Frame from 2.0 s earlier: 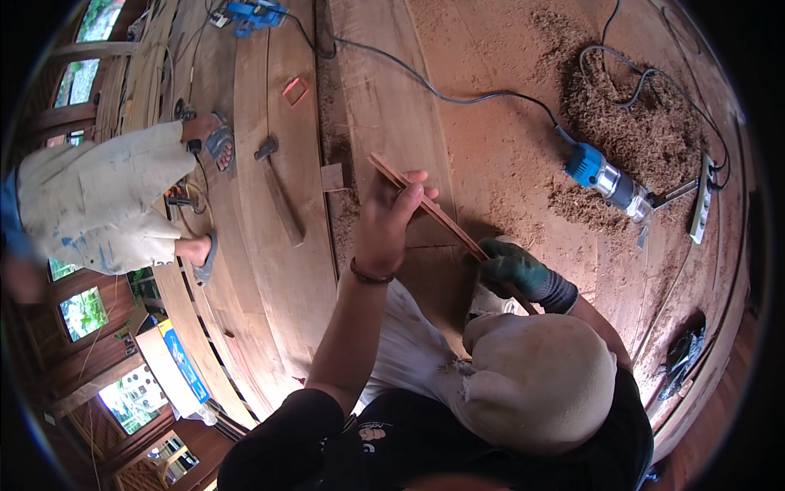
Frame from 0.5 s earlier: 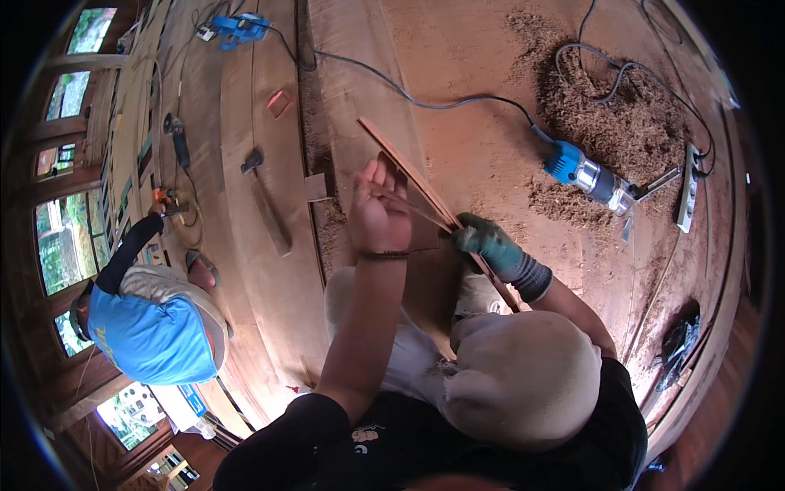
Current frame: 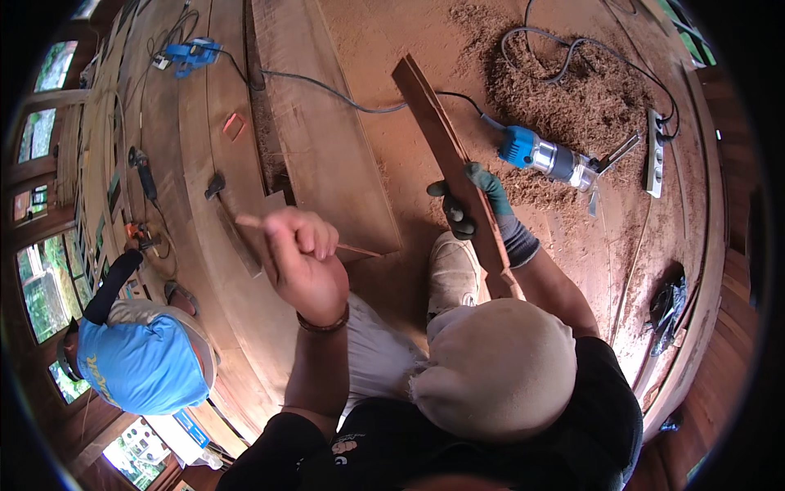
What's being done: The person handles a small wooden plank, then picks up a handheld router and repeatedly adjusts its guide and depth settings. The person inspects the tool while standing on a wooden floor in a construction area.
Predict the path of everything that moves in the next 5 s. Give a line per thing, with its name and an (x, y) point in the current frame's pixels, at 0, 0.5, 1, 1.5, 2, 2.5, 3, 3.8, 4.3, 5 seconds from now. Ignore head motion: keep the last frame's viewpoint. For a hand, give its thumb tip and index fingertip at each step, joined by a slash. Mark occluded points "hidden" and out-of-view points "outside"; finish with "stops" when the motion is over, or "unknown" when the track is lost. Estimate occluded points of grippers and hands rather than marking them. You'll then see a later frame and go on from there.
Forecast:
small reddish wooden plank: (459, 178) (406, 229) (403, 224) (402, 238) (409, 250) (406, 251) (378, 233) (368, 201) (358, 196) (330, 208)
left hand: (275, 218)/(307, 216) (344, 199)/(364, 190) (334, 194)/(352, 179) (349, 186)/(334, 173) (371, 203)/(347, 174) (376, 213)/(362, 194) (280, 182)/(291, 198) (374, 200)/(369, 197) (359, 195)/(360, 191) (297, 193)/(314, 195)
right hand: (473, 168)/(435, 193) (427, 255)/(415, 243) (427, 265)/(426, 233) (435, 286)/(426, 265) (426, 288)/(411, 259) (434, 297)/(417, 276) (452, 261)/(440, 262) (428, 264)/(428, 249) (418, 273)/(425, 261) (438, 270)/(443, 260)

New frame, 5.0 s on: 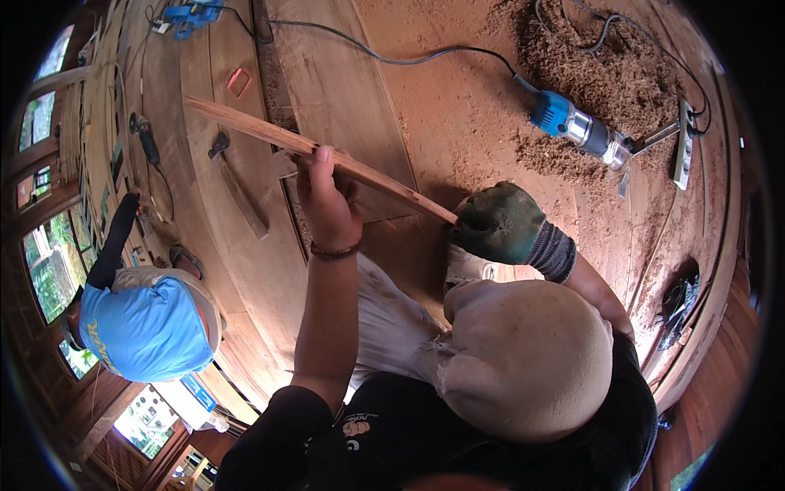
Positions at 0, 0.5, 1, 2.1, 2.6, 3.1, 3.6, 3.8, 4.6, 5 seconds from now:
small reddish wooden plank: (346, 164) (358, 167) (363, 168) (392, 164) (388, 166) (371, 163) (383, 151) (378, 155) (442, 112) (384, 125)
thin wood sliver: hidden hidden hidden hidden hidden hidden hidden hidden (416, 211) (360, 198)
left hand: (309, 149)/(328, 150) (318, 147)/(342, 146) (321, 145)/(348, 145) (385, 173)/(392, 142) (389, 181)/(393, 158) (398, 184)/(400, 170) (408, 174)/(413, 175) (402, 180)/(416, 183) (376, 172)/(388, 173) (386, 140)/(390, 154)
right hand: (462, 237)/(468, 227) (463, 242)/(475, 231) (466, 251)/(465, 241) (462, 234)/(435, 192) (456, 235)/(430, 188) (454, 240)/(433, 198) (456, 224)/(458, 182) (453, 233)/(452, 187) (485, 199)/(476, 154) (464, 219)/(469, 159)

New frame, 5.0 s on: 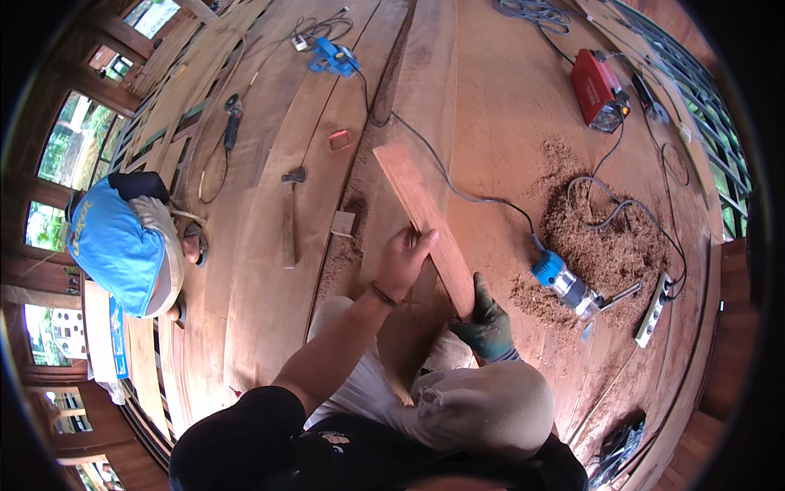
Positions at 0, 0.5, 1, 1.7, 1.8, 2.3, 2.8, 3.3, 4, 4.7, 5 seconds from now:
small reddish wooden plank: (432, 227) (402, 253) (463, 128) (542, 396) (548, 372) (555, 197) hidden hidden outside outside outside
thin wood sliver: (390, 269) (348, 236) hidden hidden hidden hidden hidden hidden hidden hidden hidden
left hand: (432, 235)/(428, 247) (367, 224)/(374, 224) (382, 116)/(399, 138) (434, 379)/(453, 383) (327, 342)/(367, 344) (92, 255)/(117, 299) (95, 135)/(104, 157) (165, 46)/(164, 62) (197, 81)/(197, 89) (242, 0)/(243, 2) outside
right hand: (454, 322)/(475, 280) (475, 328)/(466, 311) (552, 230)/(540, 210) (563, 458)/(566, 454) (589, 470)/(590, 471) (621, 224)/(619, 222) (392, 106)/(411, 113) (323, 33)/(335, 39) outside outside outside

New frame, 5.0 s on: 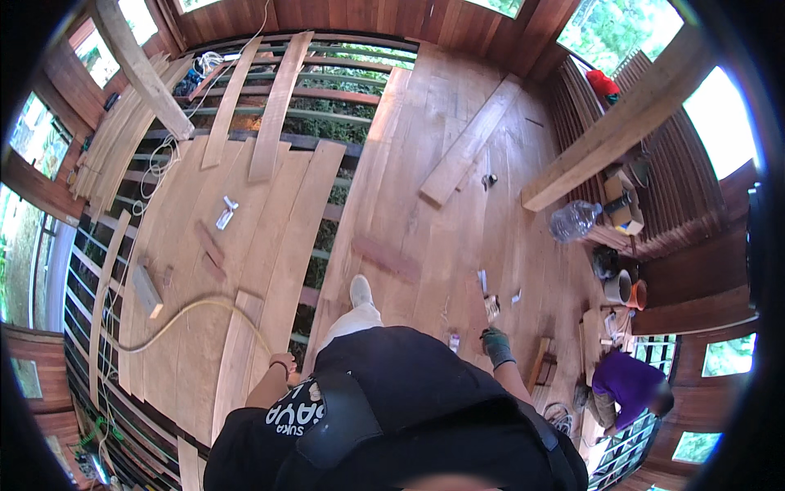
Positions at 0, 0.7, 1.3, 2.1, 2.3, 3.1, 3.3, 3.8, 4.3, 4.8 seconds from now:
small reddish wooden plank: (480, 307) (467, 161) (444, 62) (437, 41) (429, 38) hidden hidden hidden hidden hidden
left hand: (294, 355)/(298, 359) (362, 142)/(361, 145) (443, 65)/(445, 77) (435, 41)/(439, 45) (427, 36)/(430, 40) (423, 50)/(419, 53) (431, 60)/(427, 61) (456, 56)/(454, 54) (488, 100)/(485, 102) (496, 158)/(493, 157)
right hand: (480, 341)/(481, 339) (483, 257)/(483, 261) (456, 76)/(456, 75) (505, 78)/(503, 83) (506, 87)/(503, 91) (487, 68)/(482, 73) (472, 66)/(466, 71) (403, 91)/(406, 103) (391, 97)/(391, 98) (384, 102)/(381, 104)

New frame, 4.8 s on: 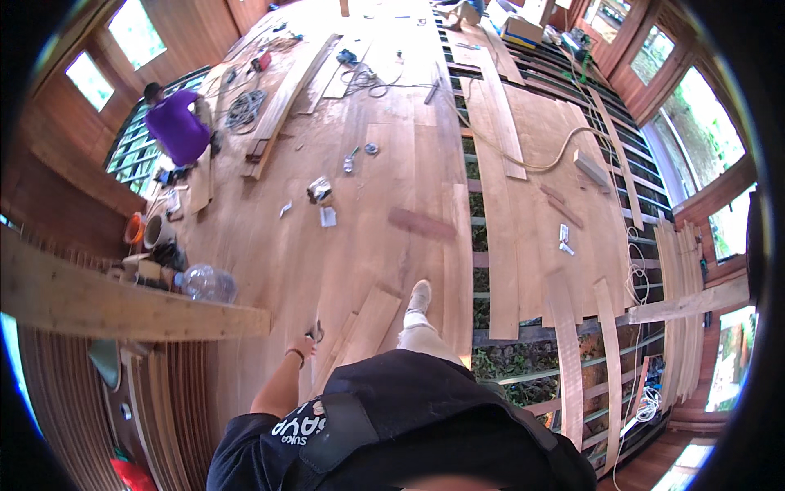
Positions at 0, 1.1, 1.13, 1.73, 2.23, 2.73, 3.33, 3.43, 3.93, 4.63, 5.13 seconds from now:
left hand: (313, 340)/(316, 344) (309, 164)/(308, 166) (314, 149)/(314, 152) (359, 106)/(362, 109) (372, 60)/(373, 63) (389, 36)/(390, 39) (369, 19)/(370, 21) (366, 15)/(367, 18) (369, 4)/(371, 6) (354, 1)/(355, 2) (332, 3)/(332, 3)
right hand: (472, 384)/(473, 385) (446, 202)/(447, 209) (447, 194)/(448, 202) (467, 83)/(465, 94) (454, 85)/(454, 88) (440, 46)/(439, 49) (418, 22)/(418, 25) (417, 22)/(417, 24) (403, 5)/(403, 8) outside outside

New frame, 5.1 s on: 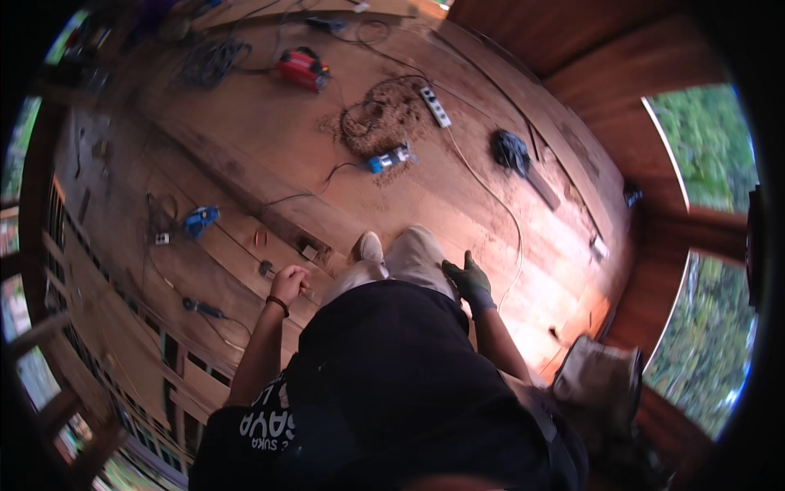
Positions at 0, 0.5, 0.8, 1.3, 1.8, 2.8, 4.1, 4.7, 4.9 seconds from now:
blue and silver handheld router with guide: (389, 160) (389, 160) (389, 160) (378, 146) (256, 156) (261, 201) (263, 201) (260, 208) (259, 208)
left hand: (302, 271)/(307, 274) (352, 268)/(355, 270) (337, 231)/(340, 231) (307, 204)/(306, 202) (269, 217)/(269, 215) (282, 195)/(259, 196) (282, 199)/(252, 203) stops
right hand: (442, 267)/(470, 252) (419, 177)/(413, 157) (398, 175)/(379, 149) (375, 158)/(367, 142) (250, 134)/(243, 151) (249, 183)/(242, 198) (261, 194)/(240, 199) (264, 199)/(249, 206) (265, 202)/(247, 205)

